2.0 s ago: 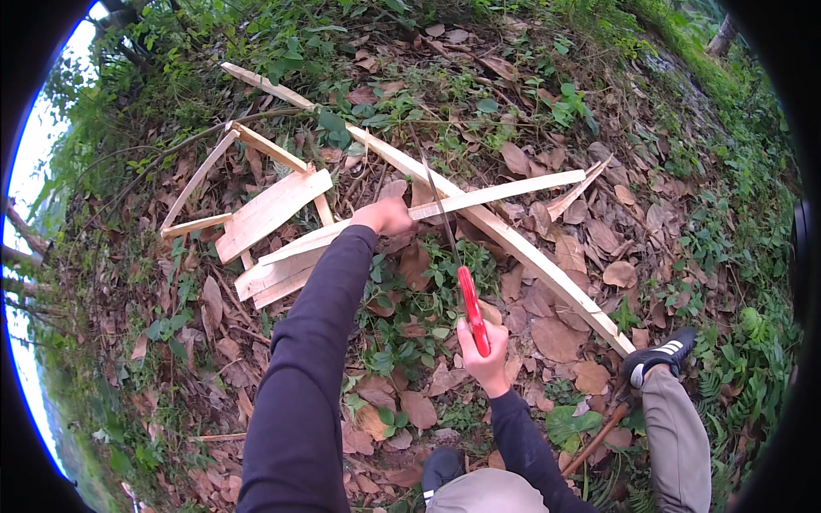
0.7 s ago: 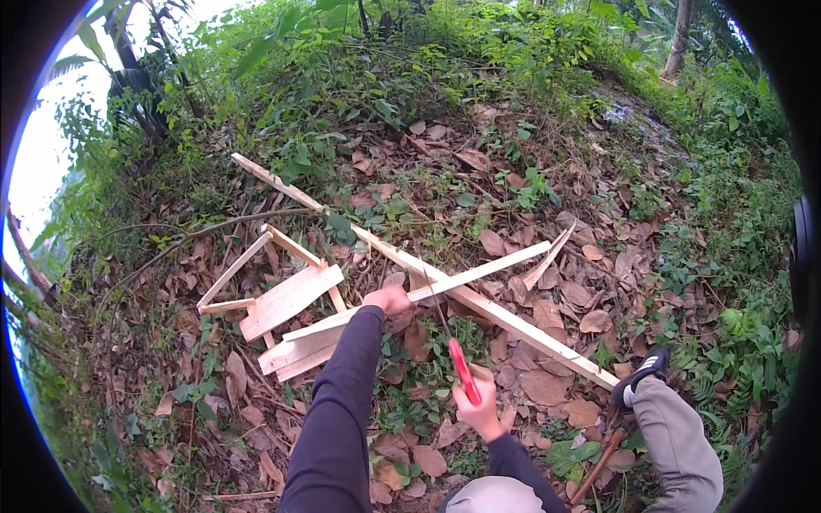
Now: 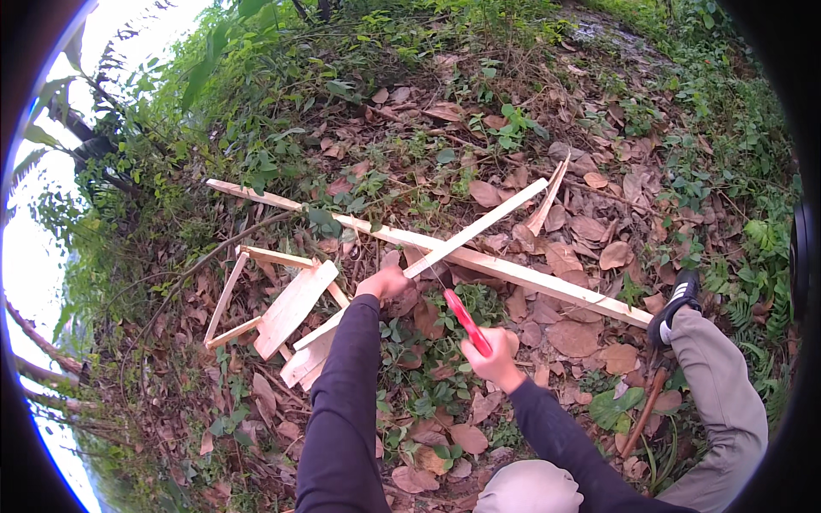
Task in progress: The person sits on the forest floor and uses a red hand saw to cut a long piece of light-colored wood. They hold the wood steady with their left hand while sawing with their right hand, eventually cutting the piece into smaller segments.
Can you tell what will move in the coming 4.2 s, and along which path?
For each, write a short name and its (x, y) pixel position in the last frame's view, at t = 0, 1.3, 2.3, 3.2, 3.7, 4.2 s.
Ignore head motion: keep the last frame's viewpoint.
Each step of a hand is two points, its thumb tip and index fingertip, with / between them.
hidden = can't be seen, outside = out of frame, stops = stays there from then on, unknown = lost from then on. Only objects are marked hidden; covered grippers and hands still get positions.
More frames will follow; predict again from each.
red-handled hand saw: (450, 295) (466, 316) (491, 355) (465, 321) (457, 304) (467, 314)
right hand: (466, 341)/(476, 350) (480, 363)/(490, 372) (502, 402)/(494, 391) (481, 368)/(480, 369) (473, 351)/(483, 359) (481, 364)/(487, 373)

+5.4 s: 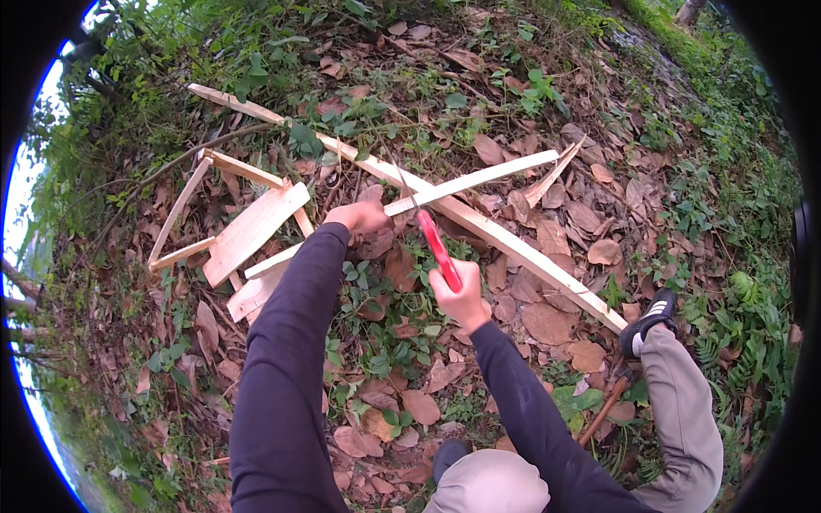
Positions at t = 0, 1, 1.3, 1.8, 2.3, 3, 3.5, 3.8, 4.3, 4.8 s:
red-handled hand saw: (423, 215) (423, 212) (435, 230) (441, 284) (431, 230) (430, 205) (451, 287) (440, 245) (478, 310) (473, 339)
light-colored wooden plank: (399, 206) (400, 205) (400, 208) (391, 207) (397, 207) (402, 202) (388, 210) (393, 205) (396, 219) (370, 230)
left hand: (389, 230)/(382, 233) (389, 229)/(380, 232) (390, 231)/(381, 234) (381, 231)/(372, 236) (387, 230)/(378, 233) (390, 224)/(381, 229) (381, 229)/(371, 234) (384, 231)/(377, 234) (397, 228)/(390, 221) (308, 245)/(367, 224)
right hand: (443, 292)/(452, 304) (434, 275)/(442, 286) (446, 289)/(450, 298) (451, 338)/(455, 349) (444, 288)/(453, 299) (439, 262)/(451, 274) (454, 323)/(457, 326) (449, 301)/(462, 313) (487, 348)/(499, 347) (468, 257)/(472, 245)

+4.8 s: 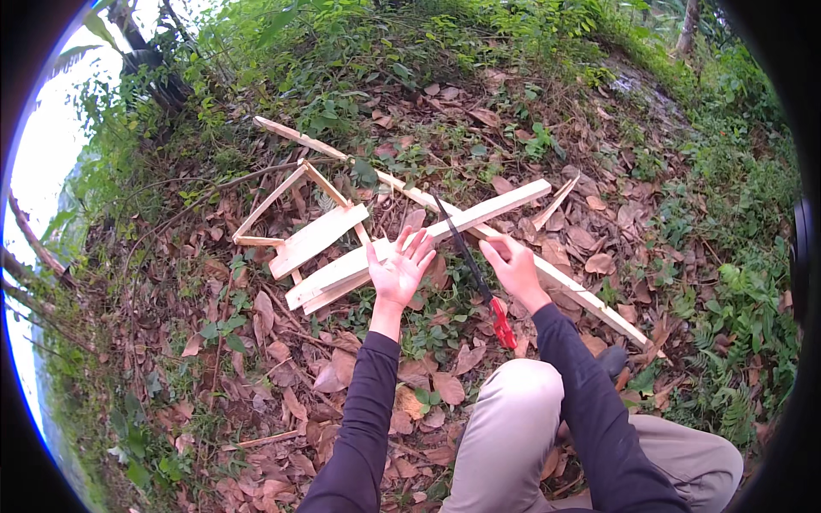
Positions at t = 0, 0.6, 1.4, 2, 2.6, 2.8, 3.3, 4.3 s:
left hand: (369, 239)/(413, 227) (412, 221)/(426, 241) unknown
right hand: (484, 244)/(487, 240) (494, 176)/(464, 163) unknown

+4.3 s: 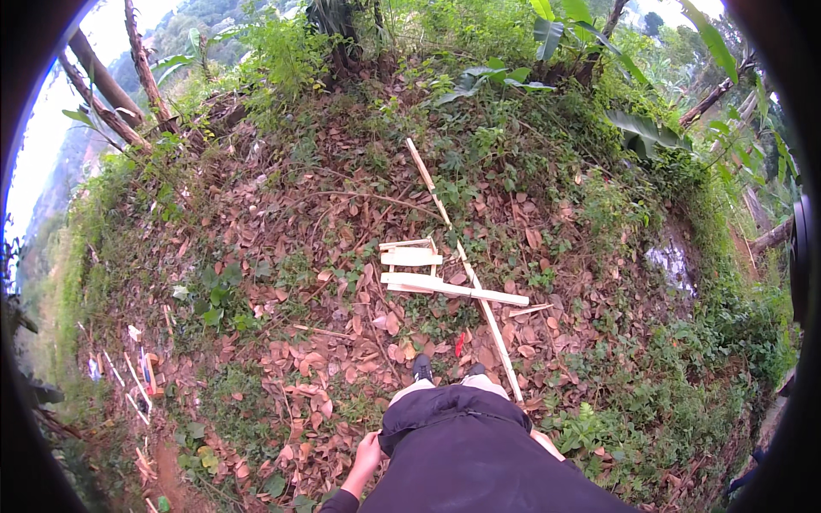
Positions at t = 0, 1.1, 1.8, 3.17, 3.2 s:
left hand: (380, 431)/(386, 435) (397, 387)/(397, 389) (385, 431)/(381, 435) (407, 415)/(401, 412) (408, 415)/(402, 413)
right hand: (526, 428)/(521, 434) (521, 378)/(518, 385) (518, 396)/(515, 392) (479, 436)/(479, 433) (480, 437)/(480, 434)

